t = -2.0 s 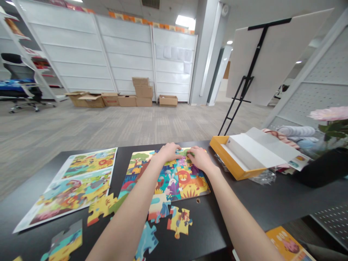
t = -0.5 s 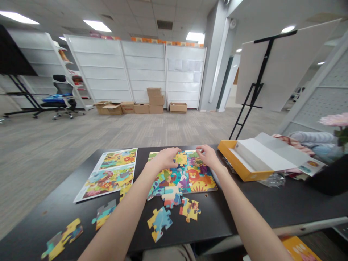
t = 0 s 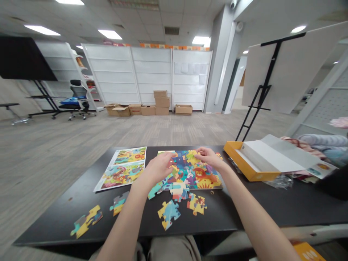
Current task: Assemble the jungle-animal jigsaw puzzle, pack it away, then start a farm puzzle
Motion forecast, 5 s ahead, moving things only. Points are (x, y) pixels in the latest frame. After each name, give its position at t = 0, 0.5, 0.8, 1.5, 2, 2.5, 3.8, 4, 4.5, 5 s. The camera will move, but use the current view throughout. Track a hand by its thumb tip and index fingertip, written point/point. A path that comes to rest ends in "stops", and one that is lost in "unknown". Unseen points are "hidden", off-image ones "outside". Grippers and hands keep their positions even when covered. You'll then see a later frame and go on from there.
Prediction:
yellow puzzle piece with green patches: (193, 157) (191, 157) (188, 159) (188, 161) (185, 167) (185, 170) (180, 170) (179, 169) stops
left hand: (171, 165)/(177, 156) (157, 176)/(160, 171) (168, 176)/(169, 170) (178, 178)/(172, 172) (174, 177)/(177, 167) (177, 176)/(181, 173) (148, 170)/(152, 167) (152, 175)/(153, 173) (152, 200)/(155, 178) (149, 196)/(157, 177)
right hand: (193, 156)/(196, 155) (191, 159)/(197, 156) (189, 159)/(194, 156) (188, 159)/(189, 156) (186, 163)/(185, 160) (187, 164)/(188, 164) (182, 174)/(181, 169) (181, 174)/(180, 170) stops

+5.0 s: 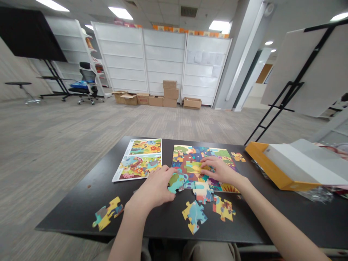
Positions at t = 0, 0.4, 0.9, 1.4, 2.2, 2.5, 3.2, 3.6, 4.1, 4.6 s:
teal and green puzzle piece: (176, 182) (191, 168) (197, 163) (197, 165) (198, 164) (195, 166) (197, 171) (198, 172) (196, 169) (196, 169)
left hand: (172, 194)/(178, 173) (196, 178)/(194, 155) (189, 161)/(191, 165) (190, 168)/(191, 163) (187, 166)/(190, 165) (196, 172)/(193, 157) (196, 179)/(195, 163) (198, 180)/(196, 164) (193, 171)/(191, 158) (156, 172)/(154, 165)
right hand: (202, 170)/(201, 171) (198, 182)/(200, 177) (201, 163)/(202, 165) (201, 163)/(197, 160) (203, 162)/(200, 158) (202, 164)/(200, 159) (200, 166)/(197, 163) (200, 167)/(197, 163) (201, 165)/(198, 162) (202, 165)/(200, 161)

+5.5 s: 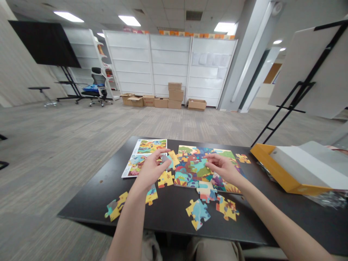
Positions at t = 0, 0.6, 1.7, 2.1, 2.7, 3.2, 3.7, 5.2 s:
yellow puzzle piece with elephant ear: (170, 159) (185, 163) (196, 156) (196, 156) (194, 157) (195, 157) (195, 158) (202, 155)
left hand: (173, 160)/(170, 152) (185, 161)/(179, 154) (199, 158)/(193, 160) (197, 159)/(191, 161) (196, 157)/(188, 156) (196, 156)/(188, 156) (204, 165)/(197, 157) (200, 162)/(196, 158)
right hand: (206, 164)/(204, 160) (209, 161)/(207, 157) (208, 162)/(209, 163) (208, 160)/(210, 161) (205, 165)/(206, 165) stops

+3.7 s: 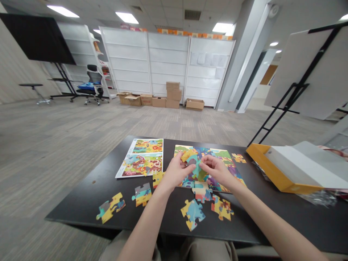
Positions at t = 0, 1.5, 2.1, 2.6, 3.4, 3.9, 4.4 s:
teal and green puzzle piece: (200, 172) (196, 169) (194, 169) (194, 169) (183, 167) (181, 171) (192, 175)
yellow puzzle piece with elephant ear: (190, 158) (197, 154) (196, 154) (196, 154) (183, 151) (182, 154) (193, 159)
left hand: (199, 165)/(192, 157) (196, 161)/(191, 158) (195, 160)/(190, 158) (195, 161)/(191, 158) (181, 158)/(177, 154) (181, 162)/(175, 158) (191, 165)/(185, 163)

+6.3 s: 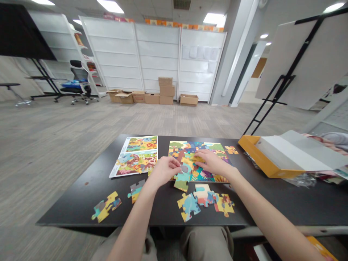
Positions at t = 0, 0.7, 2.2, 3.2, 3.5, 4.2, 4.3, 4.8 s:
yellow puzzle piece with green patches: (198, 159) (198, 159) (200, 156) (204, 159) (213, 159) (206, 170) (206, 171) (208, 174)
green and yellow puzzle piece: (190, 157) (189, 159) (191, 156) (195, 157) (203, 156) (193, 168) (193, 170) (195, 173)
teal and green puzzle piece: (183, 181) (176, 171) (176, 176) (178, 173) (175, 167) (172, 163) stops
yellow puzzle piece with elephant ear: (186, 166) (177, 157) (178, 161) (181, 156) (178, 152) (174, 148) stops
left hand: (182, 170)/(180, 169) (175, 162)/(173, 161) (176, 165)/(173, 164) (178, 162)/(176, 161) (176, 158)/(173, 156) (172, 154)/(166, 153) stops
right hand: (196, 163)/(193, 159) (195, 163)/(196, 161) (196, 161)/(195, 153) (200, 152)/(203, 150) (209, 151)/(211, 149) (197, 164)/(200, 159) (197, 164)/(199, 161) (197, 168)/(199, 165)

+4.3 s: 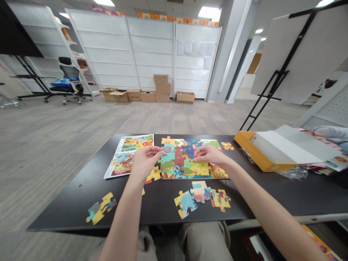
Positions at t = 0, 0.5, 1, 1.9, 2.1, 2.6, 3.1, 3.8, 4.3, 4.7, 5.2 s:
teal and green puzzle piece: (167, 161) (167, 162) (168, 163) (168, 163) (168, 163) (175, 166) (175, 169) (145, 176) (141, 177) stops
yellow puzzle piece with elephant ear: (169, 146) (169, 146) (169, 147) (170, 148) (170, 148) (176, 152) (176, 154) (147, 161) (145, 164) stops
left hand: (167, 152)/(161, 152) (167, 153)/(162, 151) (167, 154)/(163, 152) (167, 154)/(164, 153) (167, 154)/(164, 153) (174, 157)/(171, 156) (175, 159)/(171, 158) (146, 167)/(140, 168) (187, 172)/(185, 166) (205, 178)/(205, 165) (205, 178)/(205, 171)
right hand: (193, 162)/(195, 158) (193, 165)/(196, 162) (203, 165)/(203, 161) (213, 172)/(212, 170) (213, 172)/(212, 171) (213, 172)/(211, 170) (212, 173)/(210, 170) (213, 173)/(211, 170) (213, 173)/(210, 170) (213, 172)/(210, 170) (210, 169)/(210, 167)

